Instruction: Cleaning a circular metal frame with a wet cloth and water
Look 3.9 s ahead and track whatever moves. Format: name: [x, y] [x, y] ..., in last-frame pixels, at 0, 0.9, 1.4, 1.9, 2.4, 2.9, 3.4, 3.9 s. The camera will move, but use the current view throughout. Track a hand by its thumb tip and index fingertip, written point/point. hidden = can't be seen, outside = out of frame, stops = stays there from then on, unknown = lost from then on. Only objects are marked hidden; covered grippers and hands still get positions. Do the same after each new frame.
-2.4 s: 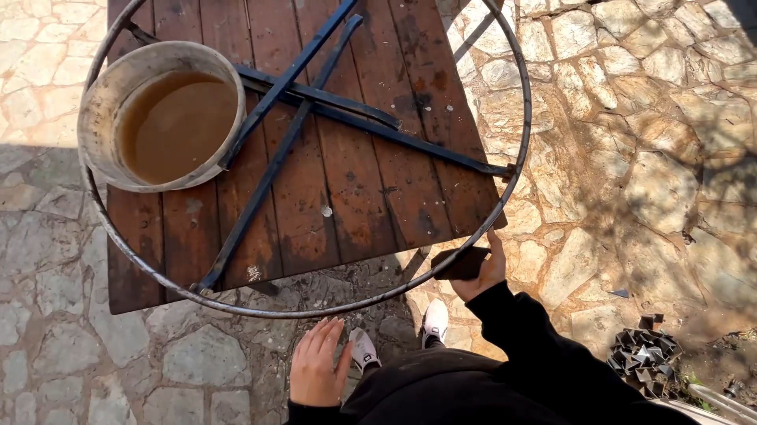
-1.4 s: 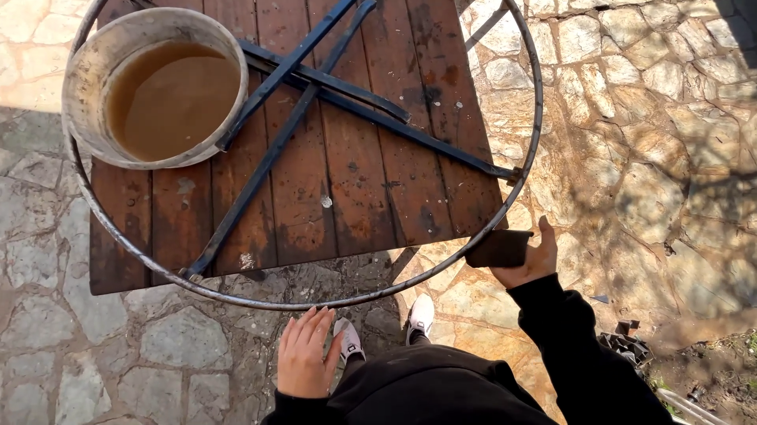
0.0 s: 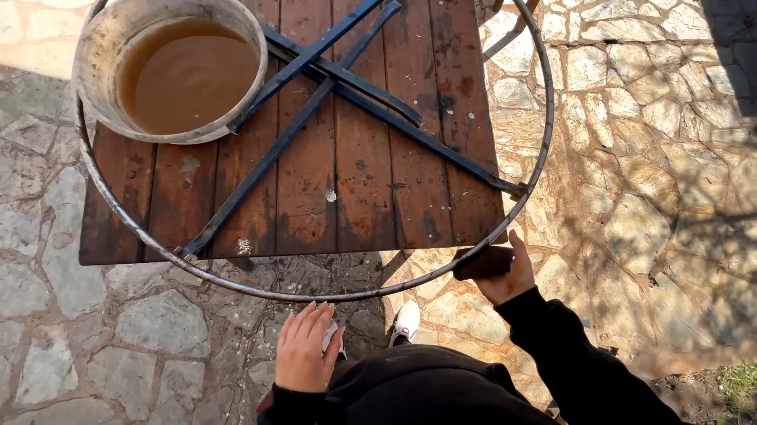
dark cleaning cloth: [483, 263] [447, 278] [459, 261] [414, 283] [459, 250] [413, 272] [412, 288] [354, 295]
left hand: [340, 329]/[332, 309] [300, 343]/[294, 325] [263, 365]/[257, 342] [235, 379]/[232, 355] [228, 385]/[225, 362] [241, 381]/[238, 355] [247, 374]/[245, 350] [291, 357]/[288, 333]
right hand: [512, 231]/[487, 242] [479, 249]/[457, 264] [446, 246]/[476, 261] [389, 274]/[444, 277] [438, 239]/[488, 245] [397, 274]/[442, 261] [375, 297]/[418, 261] [311, 330]/[347, 271]

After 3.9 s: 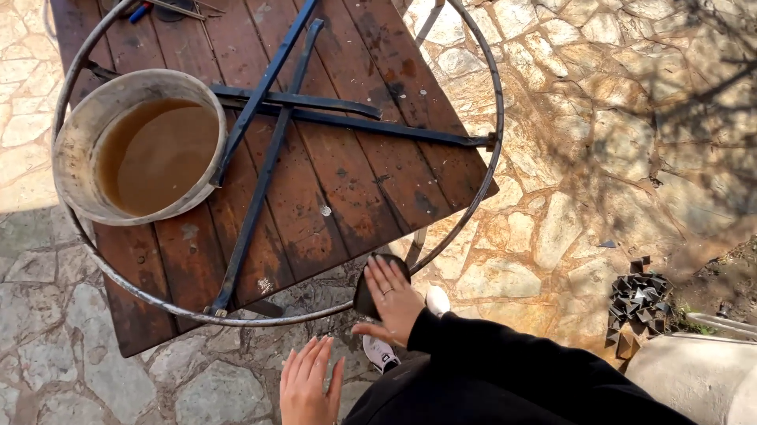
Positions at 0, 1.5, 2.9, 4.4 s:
dark cleaning cloth: [378, 286] [329, 301] [216, 318] [252, 334]
left hand: [342, 360]/[332, 340] [347, 392]/[330, 385] outside outside
right hand: [351, 331]/[364, 267] [372, 337]/[317, 329] [236, 360]/[200, 314] [277, 339]/[236, 328]

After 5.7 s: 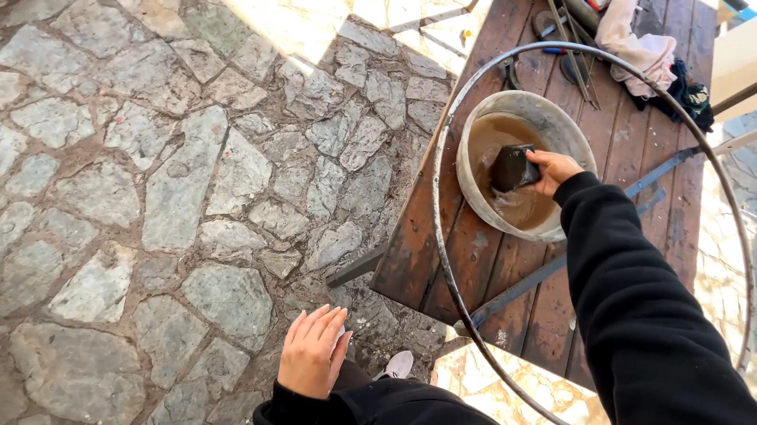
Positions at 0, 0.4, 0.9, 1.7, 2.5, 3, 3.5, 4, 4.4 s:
dark cleaning cloth: [513, 169] [537, 157] [555, 203] [463, 336] outside outside outside outside outside
left hand: [347, 331]/[345, 313] [373, 323]/[374, 305] [375, 341]/[378, 321] [442, 366]/[447, 346] outside outside outside outside outside
right hand: [526, 152]/[517, 150] [544, 153]/[553, 145] [582, 202]/[569, 194] [454, 340]/[467, 362] outside outside/[617, 415] outside/[682, 422] outside outside

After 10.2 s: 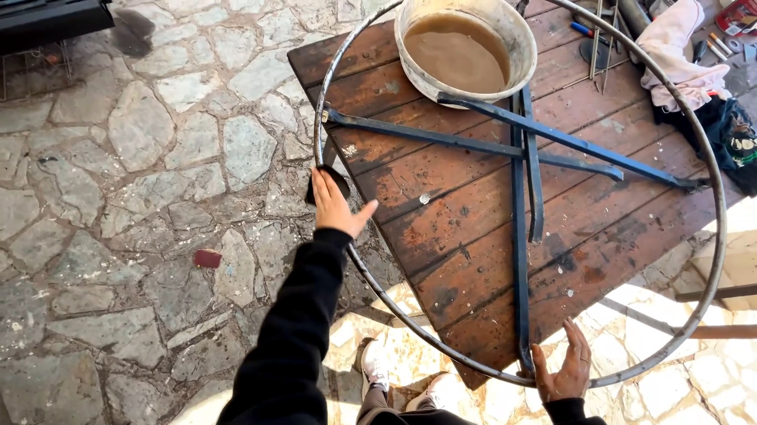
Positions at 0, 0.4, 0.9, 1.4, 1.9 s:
dark cleaning cloth: [328, 185] [318, 163] [328, 182] [326, 214] [406, 324]
left hand: [378, 201]/[321, 171] [368, 178]/[318, 148] [354, 196]/[326, 168] [333, 205]/[306, 193] [434, 338]/[409, 311]
right hand: [536, 345]/[565, 320] [538, 347]/[562, 323] [542, 344]/[568, 319] [534, 347]/[563, 319] [555, 377]/[589, 346]

